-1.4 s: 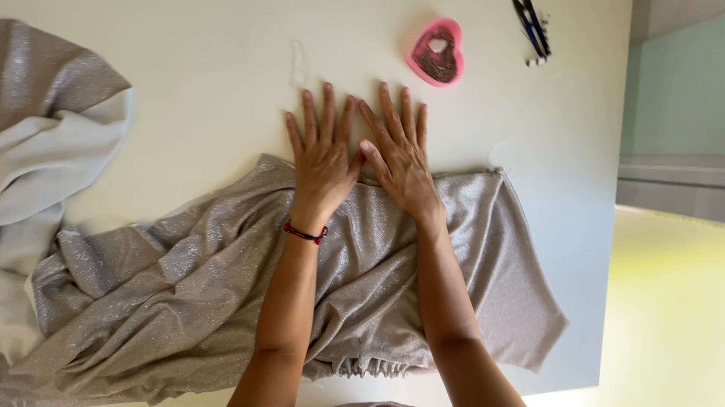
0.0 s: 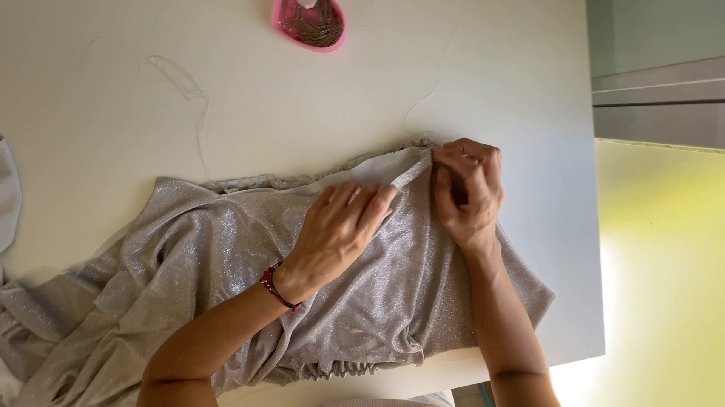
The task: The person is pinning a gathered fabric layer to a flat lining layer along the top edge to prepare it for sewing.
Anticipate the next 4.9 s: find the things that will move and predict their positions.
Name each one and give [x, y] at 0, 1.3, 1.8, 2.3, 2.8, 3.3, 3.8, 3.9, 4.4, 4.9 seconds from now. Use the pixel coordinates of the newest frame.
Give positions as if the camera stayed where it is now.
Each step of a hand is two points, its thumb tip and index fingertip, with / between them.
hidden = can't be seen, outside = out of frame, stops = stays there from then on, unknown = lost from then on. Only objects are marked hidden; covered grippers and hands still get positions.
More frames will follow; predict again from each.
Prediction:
glittery taupe garment with pale lining: [328, 277] [262, 297] [244, 296] [255, 302] [256, 291] [261, 284] [259, 287] [261, 287] [263, 285] [253, 294]
left hand: [379, 205]/[394, 188] [251, 287]/[267, 275] [202, 237]/[199, 224] [170, 379]/[173, 373] [158, 305]/[147, 270] [124, 285]/[132, 266] [41, 376]/[12, 368] [5, 340]/outside [261, 243]/[243, 222] [27, 364]/[41, 338]
right hand: [443, 169]/[437, 151] [380, 232]/[347, 241] [239, 234]/[216, 226] [261, 384]/[268, 381] [356, 200]/[338, 197] [433, 189]/[415, 172] [500, 214]/[483, 224] [505, 193]/[485, 205] [454, 222]/[437, 249] [511, 235]/[481, 247]

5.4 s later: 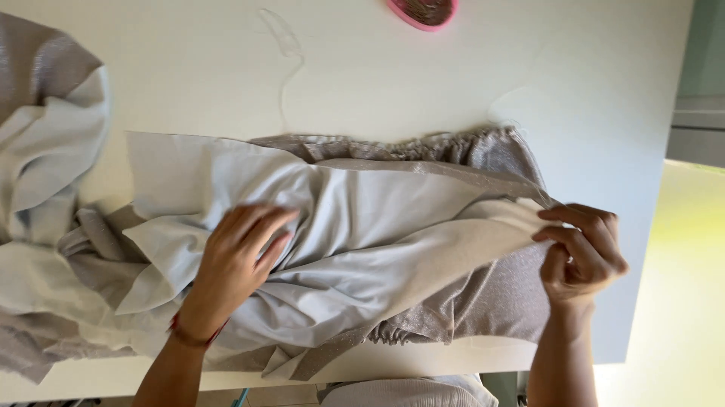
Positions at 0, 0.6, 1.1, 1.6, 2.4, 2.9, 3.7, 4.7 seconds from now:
glittery taupe garment with pale lining: [317, 249] [332, 251] [333, 240] [341, 239] [325, 243] [320, 246] [316, 248] [310, 248]
left hand: [291, 234]/[294, 215] [311, 210]/[309, 209] [311, 170]/[304, 168] [303, 163]/[303, 158] [306, 174]/[282, 172] [291, 177]/[280, 165] [298, 154]/[287, 139] [287, 145]/[289, 144]
right hand: [560, 242]/[537, 241] [566, 253]/[558, 247] [539, 169]/[541, 171] [528, 146]/[530, 148] [529, 157]/[529, 158] [535, 166]/[533, 165] [322, 158]/[321, 154] [321, 148]/[326, 146]

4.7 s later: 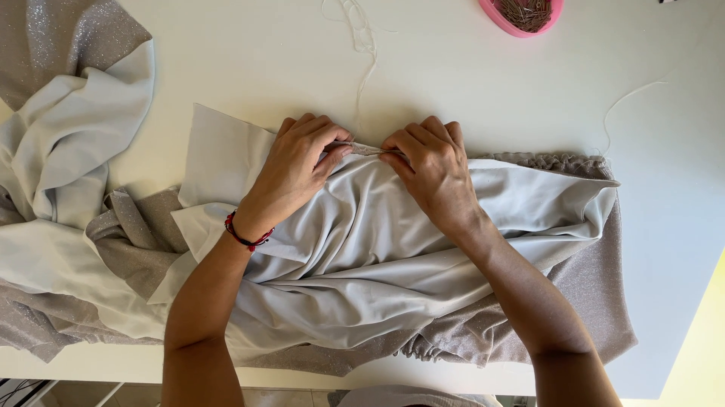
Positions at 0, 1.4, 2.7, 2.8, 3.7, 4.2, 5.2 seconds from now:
glittery taupe garment with pale lining: [362, 260] [358, 258] [352, 254] [350, 255] [347, 256] stops
straight metal pin: hidden hidden [398, 92] [396, 96] [355, 109] stops
left hand: [349, 147]/[349, 146] [344, 156]/[351, 146] [348, 150]/[350, 130] [345, 151]/[350, 129] unknown
right hand: [383, 153]/[390, 152] [354, 166]/[358, 165] [408, 101]/[411, 110] [405, 102]/[410, 107] [364, 156]/[357, 158] [368, 147]/[369, 141] [372, 159]/[378, 158]

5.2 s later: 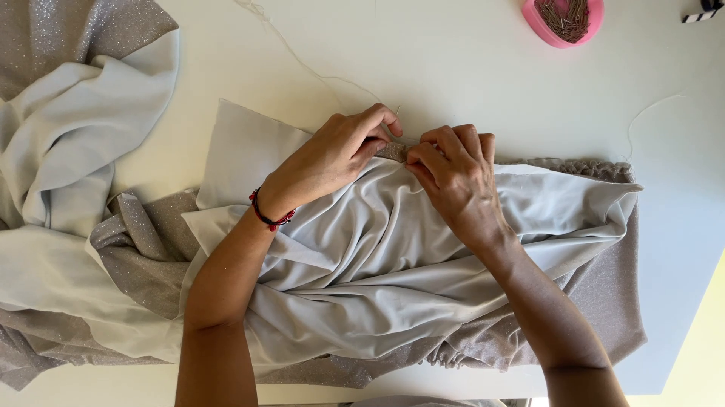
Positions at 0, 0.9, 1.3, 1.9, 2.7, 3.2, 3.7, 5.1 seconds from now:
glittery taupe garment with pale lining: [379, 262] [377, 264] [375, 258] [365, 260] [369, 260] [368, 260] [368, 261] [360, 265]
pink heart-shaped pin box: [563, 16] [563, 16] [563, 16] [563, 16] [563, 16] [501, 22] [494, 22] [504, 35]
left hand: [378, 148]/[397, 135] [379, 152]/[395, 143] [392, 174]/[396, 144] [394, 174]/[398, 155] [391, 163]/[393, 152] [391, 163]/[388, 162] [387, 161]/[389, 165] [392, 165]/[391, 164]
right hand: [409, 164]/[417, 163] [394, 159]/[396, 157] [401, 158]/[407, 155] [400, 167]/[401, 157] [538, 41]/[556, 19] [502, 28]/[516, 26] [516, 23]/[515, 14] [390, 185]/[409, 185]

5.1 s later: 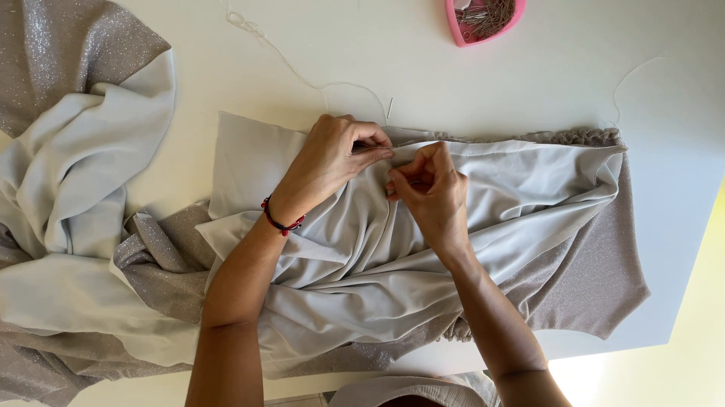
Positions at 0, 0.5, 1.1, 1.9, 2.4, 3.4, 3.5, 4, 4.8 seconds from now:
left hand: [393, 156]/[392, 156] [396, 163]/[395, 161] [383, 159]/[390, 144] [400, 172]/[402, 148] [407, 170]/[404, 170] [416, 162]/[422, 162] [416, 161]/[415, 163] [420, 161]/[413, 160] [415, 157]/[418, 156]
right hand: [393, 176]/[411, 173] [394, 169]/[414, 166] [398, 171]/[421, 178] [419, 164]/[427, 160] [428, 167]/[424, 143] [436, 163]/[432, 155] [482, 78]/[478, 72] unknown

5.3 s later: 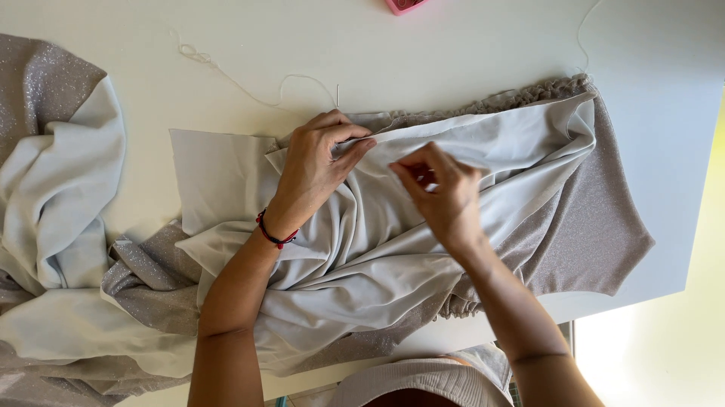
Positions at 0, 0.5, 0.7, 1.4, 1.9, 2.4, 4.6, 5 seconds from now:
straight metal pin: [390, 164] [373, 156] [372, 153] [367, 148] [369, 152] hidden hidden hidden
left hand: [372, 139]/[373, 140] [370, 137]/[375, 138] [374, 141]/[377, 141] [374, 135]/[374, 135] [373, 142]/[370, 130] [364, 144]/[378, 129] [397, 143]/[392, 146] [397, 143]/[390, 151]
right hand: [392, 166]/[402, 163] [378, 163]/[383, 170] [377, 162]/[381, 169] [369, 161]/[377, 158] [374, 160]/[380, 161] [403, 148]/[413, 140] unknown

